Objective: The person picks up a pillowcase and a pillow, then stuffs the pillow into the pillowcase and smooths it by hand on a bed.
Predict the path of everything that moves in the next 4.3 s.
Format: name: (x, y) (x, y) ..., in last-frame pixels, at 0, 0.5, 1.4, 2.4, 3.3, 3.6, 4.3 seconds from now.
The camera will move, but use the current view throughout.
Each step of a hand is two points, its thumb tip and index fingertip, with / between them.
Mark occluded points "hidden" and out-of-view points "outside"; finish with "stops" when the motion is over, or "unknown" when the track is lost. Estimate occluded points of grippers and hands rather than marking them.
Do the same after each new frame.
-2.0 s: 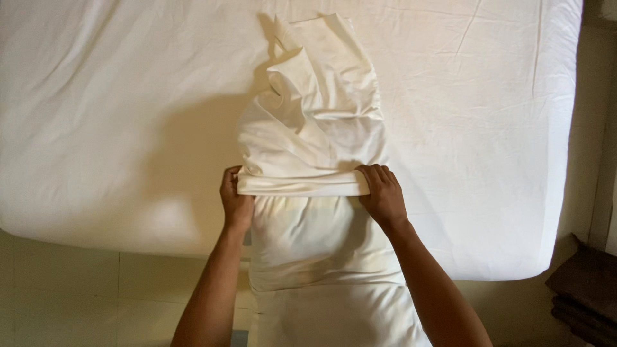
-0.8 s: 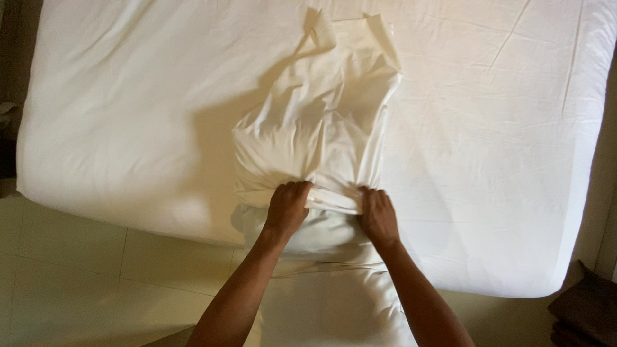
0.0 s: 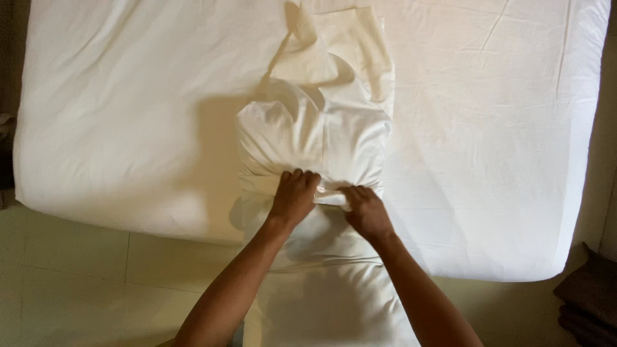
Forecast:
white pillowcase: (318, 125) (318, 125) (316, 130) (308, 135) (322, 143) (322, 132) (340, 94)
off-white pillow: (318, 249) (320, 248) (315, 252) (313, 257) (316, 254) (309, 245) (314, 219)
left hand: (314, 197)/(316, 185) (299, 208)/(305, 192) (261, 214)/(259, 196) (302, 207)/(309, 189) (263, 272)/(266, 268) (256, 289)/(248, 286) (324, 275)/(326, 263)
right hand: (342, 209)/(338, 187) (326, 193)/(325, 175) (297, 211)/(301, 196) (333, 208)/(324, 188) (357, 276)/(374, 293) (364, 250)/(368, 265) (335, 278)/(344, 251)

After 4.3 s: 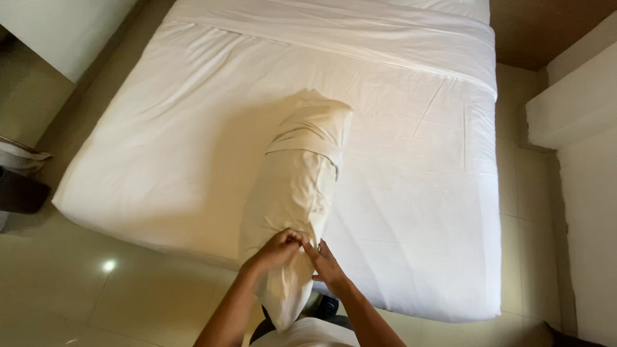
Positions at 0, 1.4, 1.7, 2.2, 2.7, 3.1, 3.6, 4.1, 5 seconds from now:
white pillowcase: (313, 127) (327, 173) (328, 174) (328, 169) (307, 174) (307, 177) (306, 182) (309, 178) (303, 178)
off-white pillow: (291, 204) (318, 265) (317, 258) (318, 251) (296, 257) (296, 257) (295, 260) (299, 258) (296, 255)
left hand: (294, 247)/(296, 243) (268, 280)/(259, 274) (291, 221)/(280, 206) (287, 211)/(293, 201) (268, 222)/(270, 211) (290, 213)/(296, 198) (295, 213)/(298, 203) (278, 218)/(283, 205) (287, 232)/(285, 219)
right hand: (300, 236)/(310, 238) (356, 253)/(362, 237) (312, 211)/(310, 196) (322, 203)/(319, 194) (319, 226)/(312, 215) (334, 236)/(331, 216) (339, 258)/(345, 236) (329, 239)/(325, 218) (314, 216)/(310, 201)

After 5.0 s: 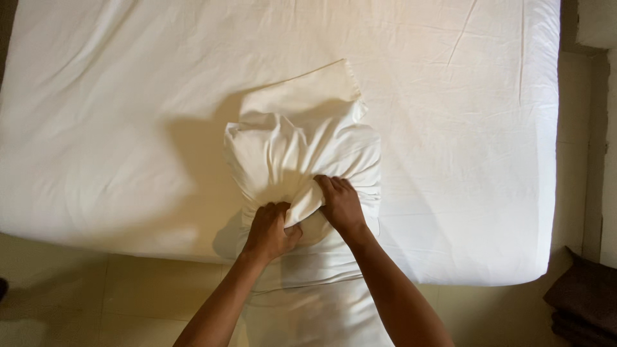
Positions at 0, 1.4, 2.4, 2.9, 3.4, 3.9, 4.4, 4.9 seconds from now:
white pillowcase: (304, 149) (302, 154) (313, 163) (305, 166) (306, 158) (263, 87) (280, 69) (357, 74)
off-white pillow: (308, 255) (307, 257) (316, 267) (312, 270) (311, 254) (301, 227) (294, 195) (350, 185)
left hand: (293, 225)/(288, 208) (292, 209)/(296, 194) (286, 214)/(288, 206) (257, 233)/(250, 211) (254, 290)/(262, 284) (264, 304)/(263, 262) (335, 246)/(329, 236) (302, 218)/(285, 229)
right hand: (324, 201)/(318, 183) (328, 212)/(321, 203) (355, 242)/(355, 222) (351, 224)/(341, 214) (362, 278)/(375, 274) (369, 243)/(365, 226) (346, 260)/(335, 253) (402, 255)/(398, 258)

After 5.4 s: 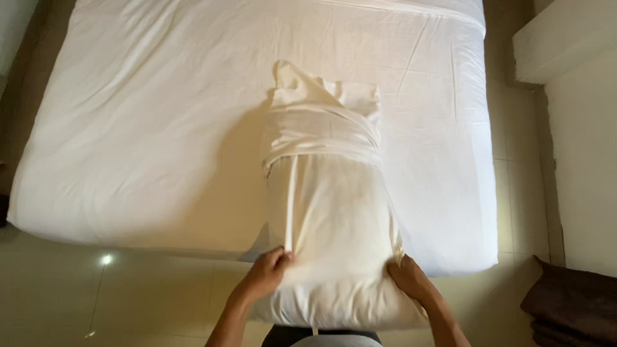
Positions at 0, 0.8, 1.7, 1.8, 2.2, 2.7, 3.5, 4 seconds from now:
white pillowcase: (323, 120) (316, 147) (317, 161) (327, 167) (314, 159) (309, 166) stops
off-white pillow: (333, 212) (317, 232) (314, 247) (318, 252) (316, 236) (308, 246) (303, 244) (303, 245)
left hand: (290, 255)/(286, 268) (281, 190)/(277, 172) (300, 206)/(305, 184) (310, 208)/(318, 198) (299, 206)/(300, 198) (283, 214)/(282, 201) (272, 216)/(279, 198) (267, 217)/(265, 208)
right hand: (384, 263)/(385, 261) (299, 201)/(298, 185) (355, 240)/(353, 226) (361, 244)/(361, 231) (354, 198)/(362, 183) (352, 235)/(352, 218) (307, 219)/(300, 196) (312, 211)/(307, 197)

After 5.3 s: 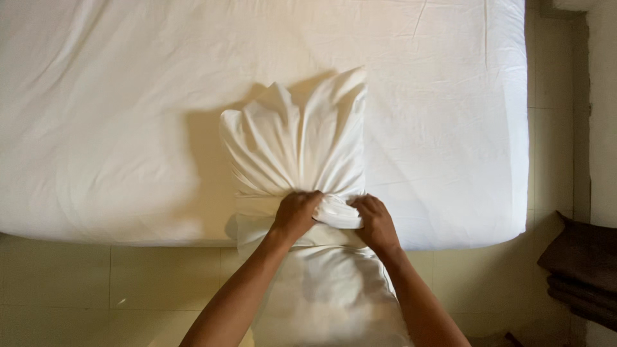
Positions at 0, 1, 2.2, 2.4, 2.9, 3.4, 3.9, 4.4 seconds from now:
white pillowcase: (301, 154) (310, 150) (290, 70) (288, 68) (293, 83) (296, 109) (288, 118) (296, 113)
off-white pillow: (316, 255) (307, 242) (300, 167) (299, 159) (313, 185) (306, 204) (305, 203) (309, 199)
left hand: (314, 213)/(322, 199) (250, 266)/(245, 256) (283, 206)/(274, 206) (272, 220)/(252, 234) (281, 275)/(278, 286) (273, 199)/(261, 179) (253, 188)/(250, 171) (236, 169)/(237, 166)
right hand: (359, 218)/(355, 205) (362, 261)/(368, 259) (329, 206)/(341, 204) (348, 209)/(351, 213) (380, 231)/(376, 233) (332, 178)/(343, 151) (342, 155)/(339, 148) (383, 155)/(385, 146)

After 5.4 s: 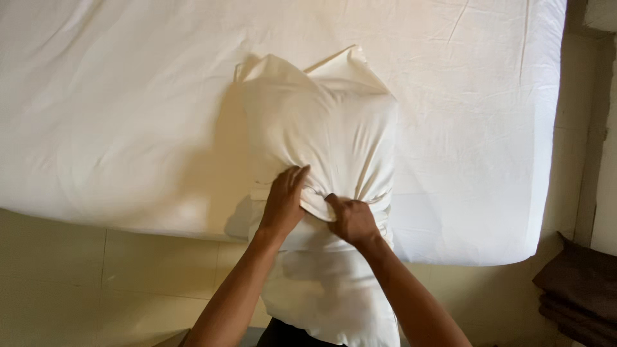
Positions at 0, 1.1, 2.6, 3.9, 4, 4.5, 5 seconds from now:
white pillowcase: (321, 140) (316, 152) (239, 34) (389, 75) (382, 70) (377, 133) (375, 142)
off-white pillow: (320, 236) (321, 243) (276, 175) (380, 171) (375, 165) (376, 229) (364, 236)
left hand: (301, 203)/(308, 173) (330, 216)/(335, 204) (286, 205)/(273, 220) (329, 201)/(306, 205) (321, 207)/(321, 220) (325, 302)/(317, 315) (336, 231)/(323, 208)
right hand: (327, 218)/(329, 197) (371, 208)/(368, 184) (346, 209)/(348, 200) (432, 232)/(430, 240) (432, 233)/(428, 239) (442, 307)/(443, 309) (355, 200)/(358, 179)

